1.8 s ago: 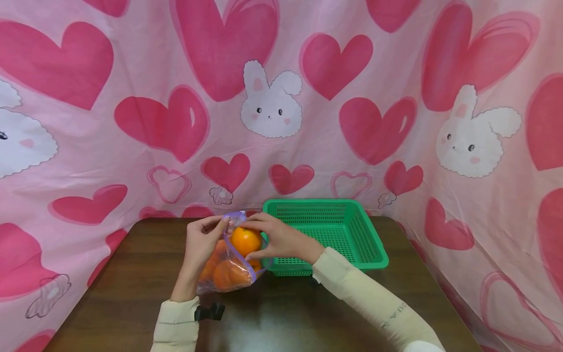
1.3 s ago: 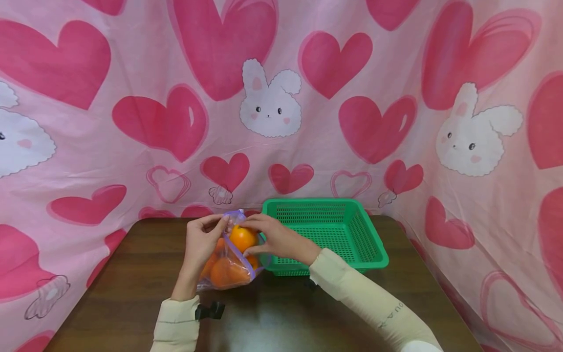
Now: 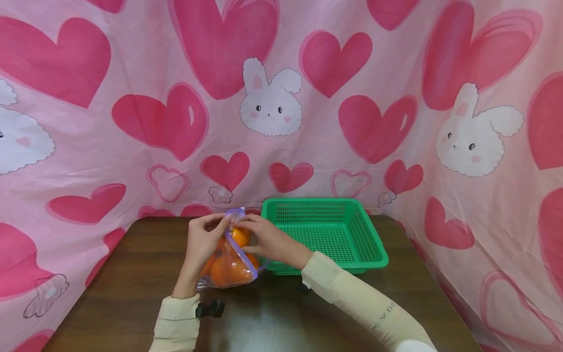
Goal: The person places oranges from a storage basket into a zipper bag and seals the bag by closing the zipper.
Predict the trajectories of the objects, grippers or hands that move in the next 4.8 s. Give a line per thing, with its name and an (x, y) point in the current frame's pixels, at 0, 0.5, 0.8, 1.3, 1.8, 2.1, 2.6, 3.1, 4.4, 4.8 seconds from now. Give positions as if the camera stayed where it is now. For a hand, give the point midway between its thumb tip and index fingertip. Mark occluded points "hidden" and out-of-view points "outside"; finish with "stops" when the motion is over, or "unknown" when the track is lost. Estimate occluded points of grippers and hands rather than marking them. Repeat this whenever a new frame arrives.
clear printed zipper bag with purple seal: (229, 256) (229, 257) (230, 257) (229, 257) (230, 256) (229, 257) (226, 263) (227, 261) (213, 239) (216, 239)
orange: (238, 238) (236, 239) (237, 240) (226, 244) (226, 244) (226, 244) (217, 240) (225, 245) (211, 233) (215, 230)
left hand: (228, 218) (229, 220) (228, 220) (228, 220) (228, 221) (228, 222) (240, 244) (251, 290) (164, 222) (169, 211)
right hand: (233, 242) (234, 242) (243, 239) (239, 246) (247, 217) (239, 220) (248, 222) (249, 222) (256, 208) (256, 208)

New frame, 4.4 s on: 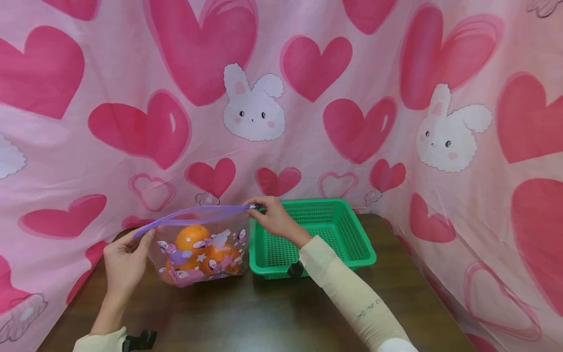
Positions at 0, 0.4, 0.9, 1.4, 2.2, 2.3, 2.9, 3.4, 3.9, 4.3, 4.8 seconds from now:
left hand: (148, 232) (153, 220) (149, 217) (148, 214) (144, 214) (143, 215) (142, 214) (185, 200) (239, 204) stops

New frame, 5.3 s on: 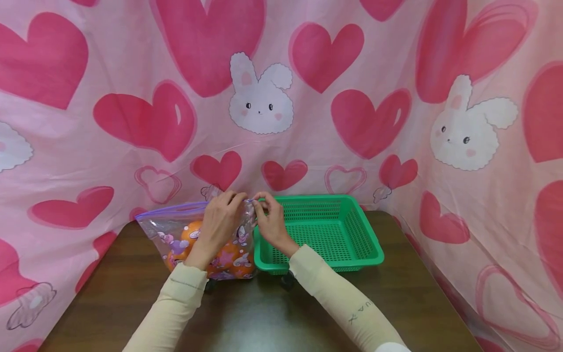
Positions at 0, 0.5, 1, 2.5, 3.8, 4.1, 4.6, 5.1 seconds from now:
left hand: (244, 200) (235, 201) (231, 201) (219, 202) (202, 205) (199, 207) stops

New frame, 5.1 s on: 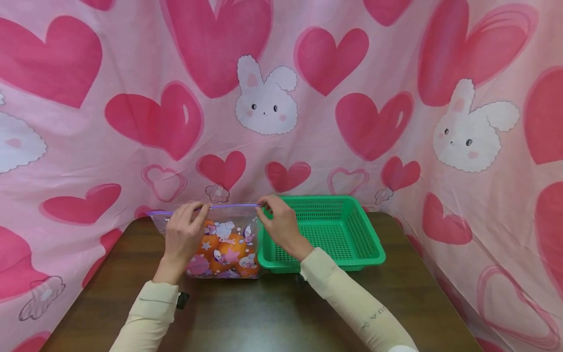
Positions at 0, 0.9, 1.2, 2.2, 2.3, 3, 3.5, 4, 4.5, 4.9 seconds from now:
left hand: (205, 208) (200, 208) (196, 209) (195, 214) (194, 214) (189, 217) (186, 217) (174, 217) stops
right hand: (254, 208) (240, 213) (242, 212) (226, 217) (227, 217) (221, 217) (220, 220) (222, 218) (212, 218) (203, 222)

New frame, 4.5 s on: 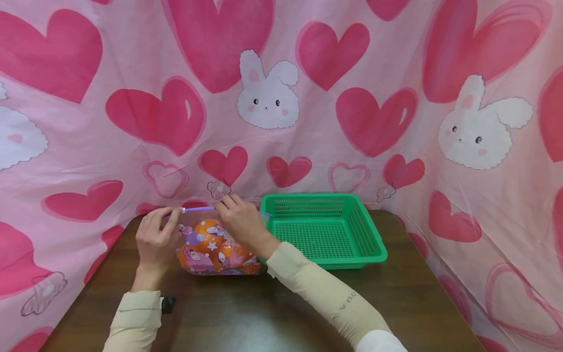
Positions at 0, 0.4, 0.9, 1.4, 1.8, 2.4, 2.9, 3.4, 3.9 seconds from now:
clear printed zipper bag with purple seal: (216, 242) (215, 241) (216, 240) (215, 240) (213, 242) (213, 242) (206, 255) (203, 264) (208, 257)
orange: (208, 233) (207, 232) (209, 231) (210, 232) (207, 233) (207, 235) (199, 250) (195, 255) (201, 242)
left hand: (173, 212) (172, 211) (163, 212) (162, 209) (160, 213) (155, 214) (142, 225) (145, 223) (165, 208)
right hand: (213, 212) (205, 216) (208, 212) (207, 212) (227, 214) (257, 220) (257, 229) (250, 225) (252, 216)

